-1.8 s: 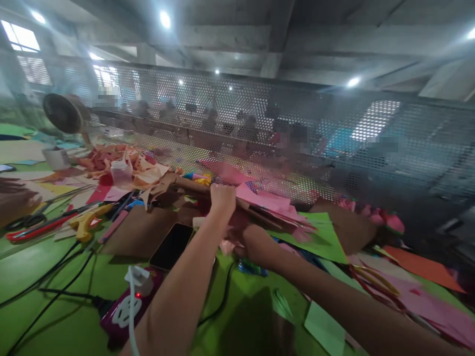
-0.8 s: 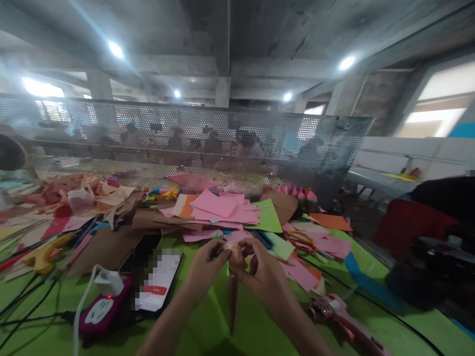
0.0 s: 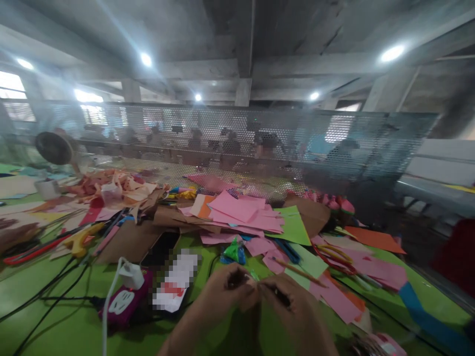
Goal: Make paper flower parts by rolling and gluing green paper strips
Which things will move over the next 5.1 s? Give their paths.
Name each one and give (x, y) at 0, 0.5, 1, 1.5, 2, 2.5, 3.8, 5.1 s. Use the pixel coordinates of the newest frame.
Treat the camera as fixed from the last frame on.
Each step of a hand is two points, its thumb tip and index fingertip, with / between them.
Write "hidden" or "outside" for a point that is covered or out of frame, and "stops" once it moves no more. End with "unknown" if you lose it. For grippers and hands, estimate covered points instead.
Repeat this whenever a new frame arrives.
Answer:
small plastic bag of peach clay: (249, 283) (254, 278) (252, 291) (250, 294) (252, 294) (252, 275) (255, 288) (251, 284)
left hand: (257, 284)/(252, 284) (259, 284)/(258, 279) (253, 282)/(252, 282) (253, 282)/(250, 286) (266, 310)/(258, 288) (263, 296)/(252, 295) (257, 301)/(259, 271) (252, 287)/(255, 283)

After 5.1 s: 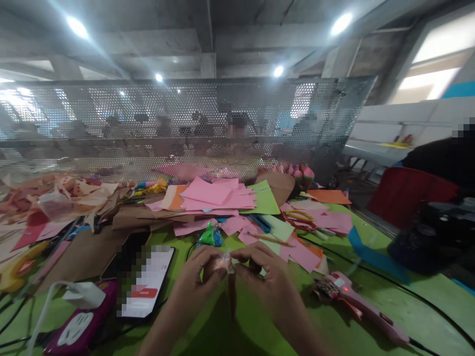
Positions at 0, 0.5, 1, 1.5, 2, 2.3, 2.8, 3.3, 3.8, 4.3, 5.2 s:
small plastic bag of peach clay: (222, 264) (222, 265) (222, 264) (221, 267) (219, 263) (218, 265) (220, 269) (219, 271) (217, 274) (217, 277) (200, 256)
left hand: (224, 267)/(227, 261) (224, 268)/(227, 266) (225, 267)/(223, 266) (227, 271)/(225, 269) (222, 265)/(221, 265) (225, 265)/(223, 268) (226, 268)/(223, 274) (226, 270)/(223, 272) (228, 276)/(220, 276) (222, 280)/(220, 279) (206, 253)/(208, 243)
right hand: (236, 263)/(230, 257) (231, 269)/(228, 264) (232, 268)/(231, 270) (231, 271)/(230, 271) (233, 267)/(228, 263) (228, 274)/(225, 269) (226, 276)/(222, 274) (229, 271)/(225, 274) (234, 277)/(229, 279) (235, 271)/(232, 276) (238, 259)/(236, 255)

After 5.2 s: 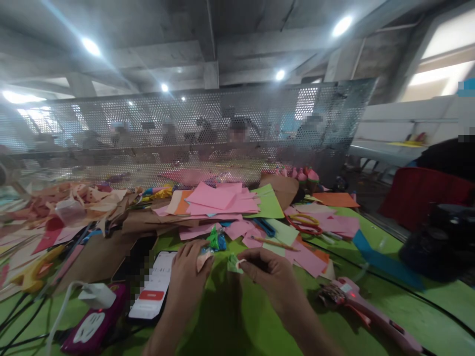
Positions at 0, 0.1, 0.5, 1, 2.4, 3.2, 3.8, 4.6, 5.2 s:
small plastic bag of peach clay: (203, 260) (206, 265) (192, 262) stops
tiny peach clay ball: (239, 264) (238, 264) (236, 262) (238, 254) (229, 261) (227, 257) (227, 256) (225, 256) (223, 255)
left hand: (210, 257)/(212, 247) (220, 257)/(224, 253) (238, 263)/(239, 257) (241, 254)/(240, 258) (236, 258)/(230, 259) (228, 254)/(230, 250) (229, 252)/(231, 250) (227, 250)/(229, 251) (226, 250)/(227, 251)
right hand: (240, 262)/(238, 259) (241, 261)/(243, 258) (242, 263)/(236, 262) (247, 261)/(238, 252) (248, 251)/(241, 258) (251, 250)/(242, 259) stops

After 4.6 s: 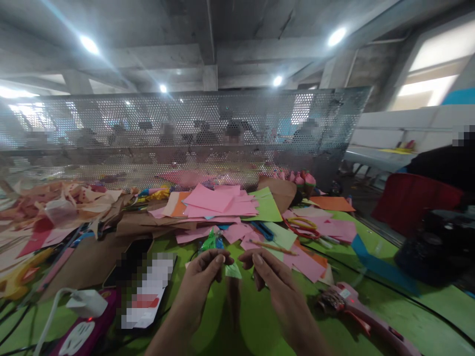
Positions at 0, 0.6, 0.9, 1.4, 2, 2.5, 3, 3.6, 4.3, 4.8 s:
tiny peach clay ball: (224, 260) (222, 260) (222, 259) (221, 259) (221, 258) (222, 260) hidden hidden (230, 267) (237, 266)
left hand: (226, 254)/(228, 255) (226, 254)/(226, 255) (221, 252)/(218, 265) (219, 251)/(222, 260) (221, 252)/(223, 254) (223, 253)/(221, 258) (225, 257)/(219, 258) (227, 259)/(223, 259) (235, 271)/(230, 254) (225, 255)/(217, 272)
right hand: (252, 252)/(241, 261) (254, 252)/(242, 261) (254, 252)/(242, 261) (253, 252)/(242, 261) (253, 252)/(242, 263) (253, 252)/(242, 263) (253, 253)/(242, 263) (254, 253)/(242, 266) (236, 279)/(230, 268) (238, 267)/(235, 267)

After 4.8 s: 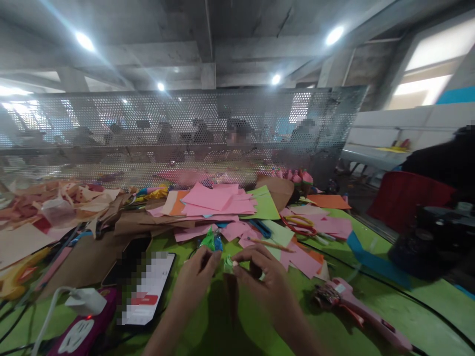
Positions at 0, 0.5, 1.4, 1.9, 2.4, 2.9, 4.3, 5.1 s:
brown paper cone with green swirl top: (231, 275) (231, 274) (244, 271) (241, 271) (244, 270) stops
tiny peach clay ball: (235, 263) (247, 256) (261, 243) (260, 245) (259, 246) stops
left hand: (223, 252)/(216, 269) (237, 288)/(226, 289) (243, 292)/(235, 267) (242, 293)/(235, 256) (247, 286)/(241, 256) (246, 286)/(237, 256) (248, 286)/(244, 258) (252, 289)/(246, 264)
right hand: (236, 264)/(233, 264) (246, 257)/(248, 257) (263, 243)/(256, 239) (262, 245)/(254, 238) (261, 245)/(254, 239) (259, 244)/(253, 242) (259, 244)/(251, 234) (256, 248)/(256, 250)

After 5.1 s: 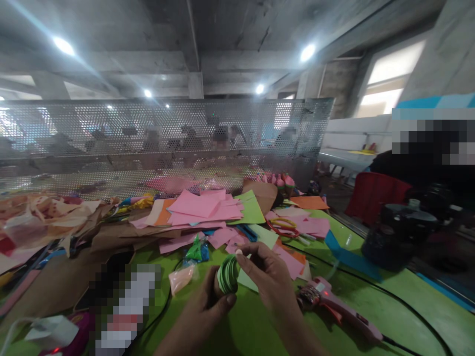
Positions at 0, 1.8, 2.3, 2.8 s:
left hand: (235, 295)/(231, 270) (229, 293)/(226, 263) (232, 295)/(225, 262) (232, 303)/(230, 265)

